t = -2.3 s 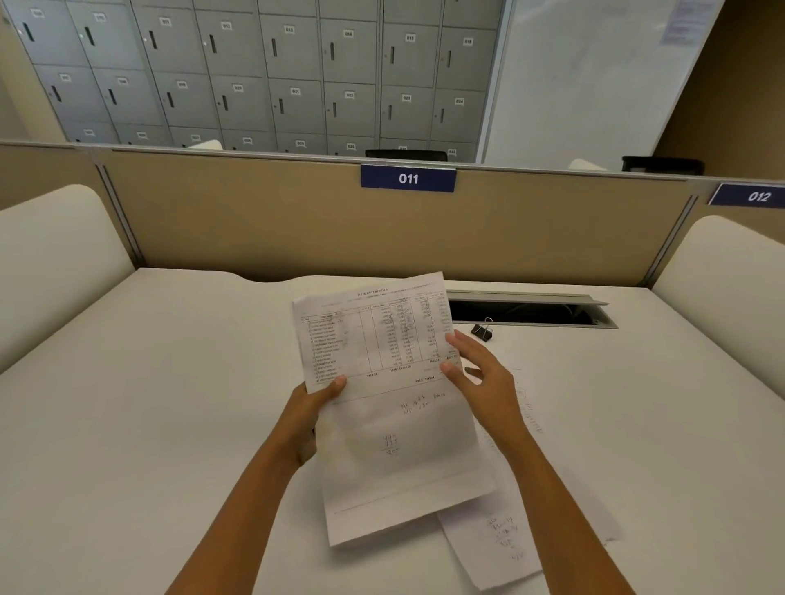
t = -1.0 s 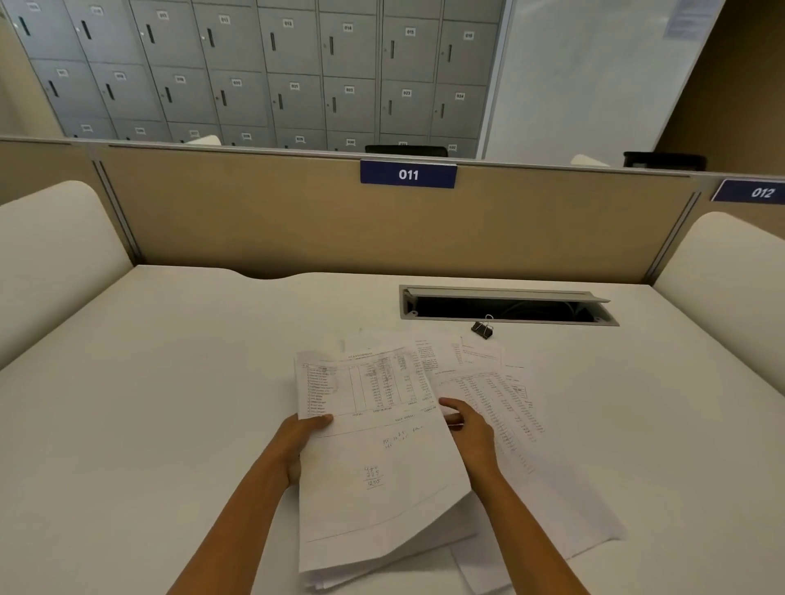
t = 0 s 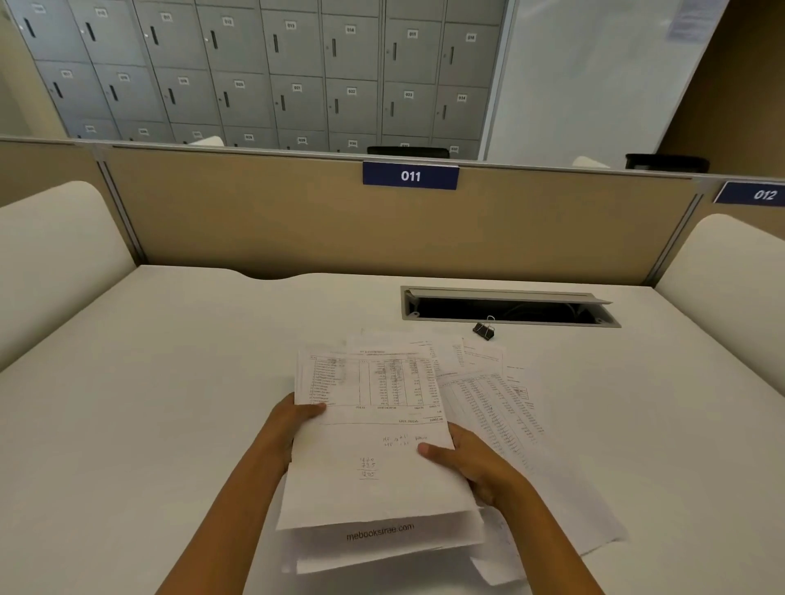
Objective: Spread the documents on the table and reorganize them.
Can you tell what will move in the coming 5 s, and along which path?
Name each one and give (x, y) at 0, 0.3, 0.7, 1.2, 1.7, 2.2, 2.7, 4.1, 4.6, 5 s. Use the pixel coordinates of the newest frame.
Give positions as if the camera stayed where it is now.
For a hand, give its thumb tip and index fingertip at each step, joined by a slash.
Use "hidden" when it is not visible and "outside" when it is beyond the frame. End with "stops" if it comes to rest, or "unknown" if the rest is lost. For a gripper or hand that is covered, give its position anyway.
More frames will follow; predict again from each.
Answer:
stack of printed documents: (374, 451) (382, 439) (373, 430) (378, 424) (373, 351) (391, 364) (395, 375) (384, 383) (348, 313) (365, 344)
left hand: (327, 408)/(327, 389) (334, 429)/(337, 415) (325, 420)/(315, 401) (343, 424)/(316, 391) (352, 397)/(336, 371) (354, 386)/(347, 362) (349, 373)/(347, 343) (348, 366)/(348, 335) (294, 323)/(288, 301) (318, 349)/(300, 335)
right hand: (415, 445)/(412, 424) (424, 431)/(429, 414) (407, 471)/(414, 441) (408, 457)/(433, 421) (420, 415)/(432, 389) (428, 414)/(430, 391) (439, 382)/(453, 350) (412, 302)/(414, 282) (459, 359)/(468, 333) (419, 391)/(432, 367)

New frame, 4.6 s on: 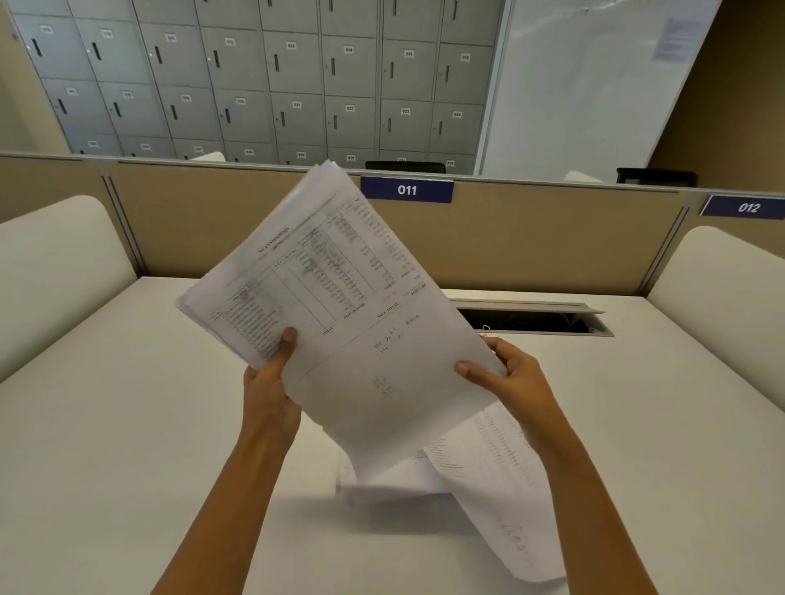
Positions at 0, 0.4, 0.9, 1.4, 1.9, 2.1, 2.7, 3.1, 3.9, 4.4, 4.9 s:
stack of printed documents: (346, 321) (363, 352) (388, 428) (388, 427) (404, 352) (407, 381) (415, 356) (380, 353) (352, 411) (353, 424) (354, 450)
sheet with printed table and handwriting: (505, 478) (505, 478) (505, 478) (505, 478) (505, 478) (505, 478) (505, 478) (505, 478) (512, 470) (528, 430) (369, 342)
left hand: (294, 331)/(288, 310) (317, 356)/(300, 344) (300, 440)/(311, 426) (302, 425)/(293, 420) (327, 371)/(316, 358) (330, 378)/(332, 363) (314, 353)/(308, 339) (367, 383)/(358, 369) (318, 425)/(314, 411) (318, 433)/(316, 418) (318, 431)/(314, 419)
right hand: (453, 365)/(462, 340) (415, 397)/(428, 374) (465, 437)/(472, 409) (462, 435)/(486, 413) (474, 380)/(483, 362) (465, 397)/(473, 384) (468, 396)/(474, 390) (406, 404)/(419, 406) (518, 474)/(556, 437) (575, 387)/(576, 375) (431, 368)/(437, 352)

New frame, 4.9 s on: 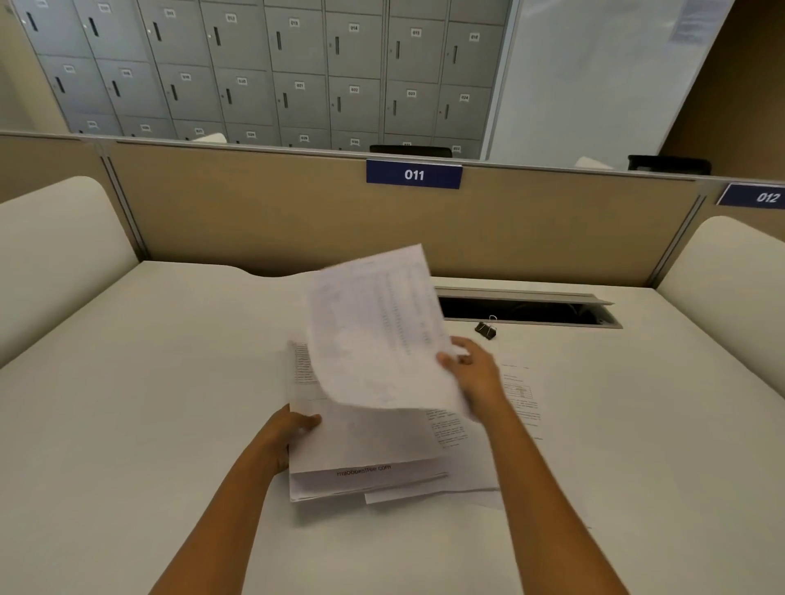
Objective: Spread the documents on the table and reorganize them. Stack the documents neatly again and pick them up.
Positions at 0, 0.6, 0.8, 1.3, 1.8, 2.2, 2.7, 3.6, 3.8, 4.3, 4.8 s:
stack of printed documents: (358, 439) (358, 426) (359, 426) (362, 421) (364, 421) (365, 421) (364, 421) (365, 420) (366, 420) (362, 462) (377, 422)
sheet with printed table and handwriting: (380, 334) (366, 405) (367, 410) (371, 412) (372, 415) (373, 416) (372, 419) (373, 418) (373, 417) (365, 475) hidden
bunch of text pages: (456, 442) (456, 442) (456, 442) (459, 410) (457, 411) (455, 414) (481, 420) (507, 422) (578, 373) (436, 365) (381, 406)
left hand: (322, 419)/(318, 407) (289, 385)/(311, 399) (318, 401)/(313, 395) (315, 409)/(309, 397) (313, 410)/(307, 398) (313, 411)/(307, 398) (314, 412)/(307, 398) (314, 411)/(308, 397) (315, 413)/(310, 398) (330, 405)/(328, 401) (303, 383)/(327, 400)
right hand: (437, 358)/(444, 342) (415, 403)/(425, 384) (413, 401)/(425, 383) (444, 420)/(491, 408) (436, 419)/(466, 414) (443, 412)/(465, 408) (518, 418)/(539, 417) (544, 408)/(570, 392) (626, 355)/(655, 332) (500, 362)/(512, 348) (437, 400)/(471, 385)

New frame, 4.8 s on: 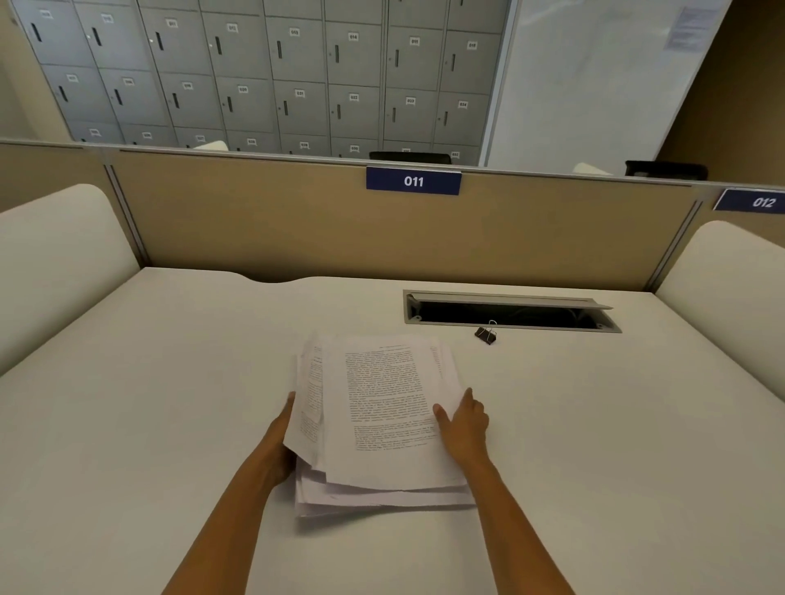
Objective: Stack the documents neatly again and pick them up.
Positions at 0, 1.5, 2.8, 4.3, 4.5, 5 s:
stack of printed documents: (378, 427) (372, 413) (389, 361) (395, 380) (395, 376) (359, 315)
left hand: (304, 389)/(328, 406) (329, 428)/(328, 416) (357, 385)/(349, 357) (363, 364)/(361, 331) (363, 353)/(359, 330) (301, 317)/(305, 300)
right hand: (438, 405)/(472, 390) (419, 421)/(431, 393) (429, 392)/(439, 370) (393, 303)/(391, 266) (430, 301)/(433, 287) (460, 364)/(460, 348)

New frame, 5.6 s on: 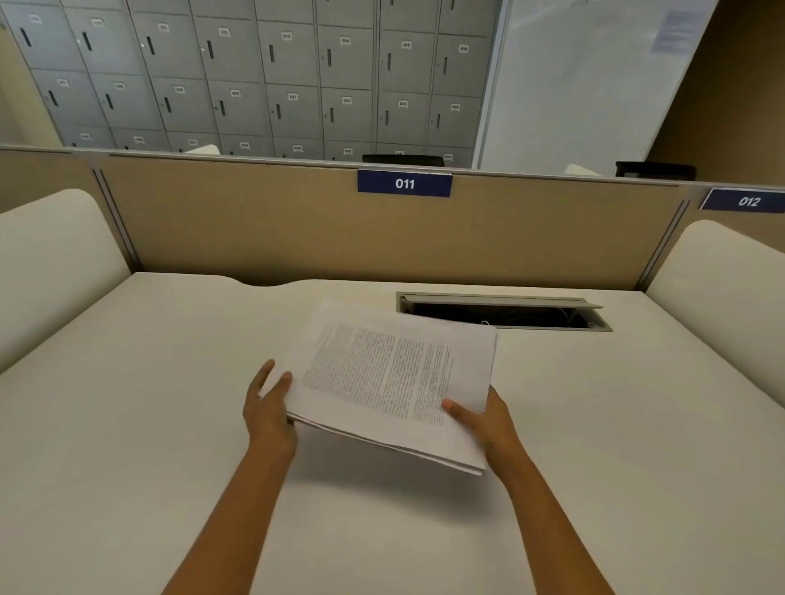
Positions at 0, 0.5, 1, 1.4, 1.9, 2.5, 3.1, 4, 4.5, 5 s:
stack of printed documents: (392, 383) (399, 421) (401, 422) (412, 367) (414, 375) (414, 379) (395, 352) (397, 453) (400, 414) (406, 357)
left hand: (295, 376)/(281, 362) (302, 422)/(297, 406) (324, 406)/(312, 410) (341, 355)/(335, 336) (337, 368)/(337, 351) (331, 371)/(327, 363) (381, 387)/(376, 364) (342, 429)/(359, 416) (316, 384)/(320, 388) (333, 353)/(335, 342)
right hand: (440, 402)/(458, 380) (463, 423)/(488, 407) (466, 433)/(472, 430) (477, 367)/(488, 359) (472, 392)/(479, 377) (474, 402)/(479, 388) (408, 396)/(421, 399) (460, 397)/(458, 383) (464, 409)/(463, 404) (473, 372)/(478, 358)

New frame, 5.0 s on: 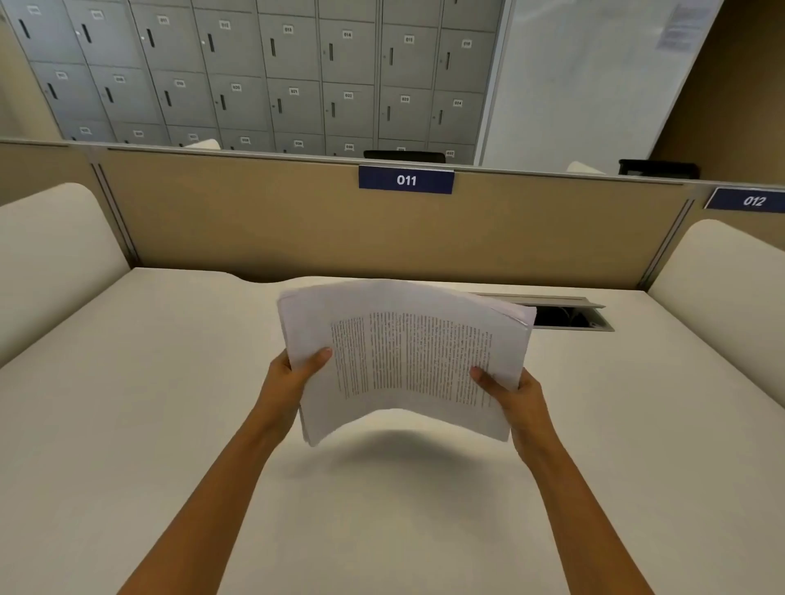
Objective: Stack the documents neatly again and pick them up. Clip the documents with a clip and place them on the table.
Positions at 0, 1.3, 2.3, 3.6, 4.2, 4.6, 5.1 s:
stack of printed documents: (406, 356) (402, 355) (402, 361) (393, 379) (383, 384) (377, 385) (376, 393)
left hand: (332, 351)/(334, 340) (371, 393)/(362, 388) (365, 350)/(353, 332) (338, 342)/(345, 349) (326, 319)/(333, 327) (325, 323)/(331, 330) (328, 329)/(335, 333)
right hand: (474, 372)/(479, 358) (405, 392)/(417, 375) (422, 391)/(435, 373) (421, 413)/(427, 393) (425, 397)/(429, 386) (480, 329)/(487, 328) (482, 318)/(485, 321)

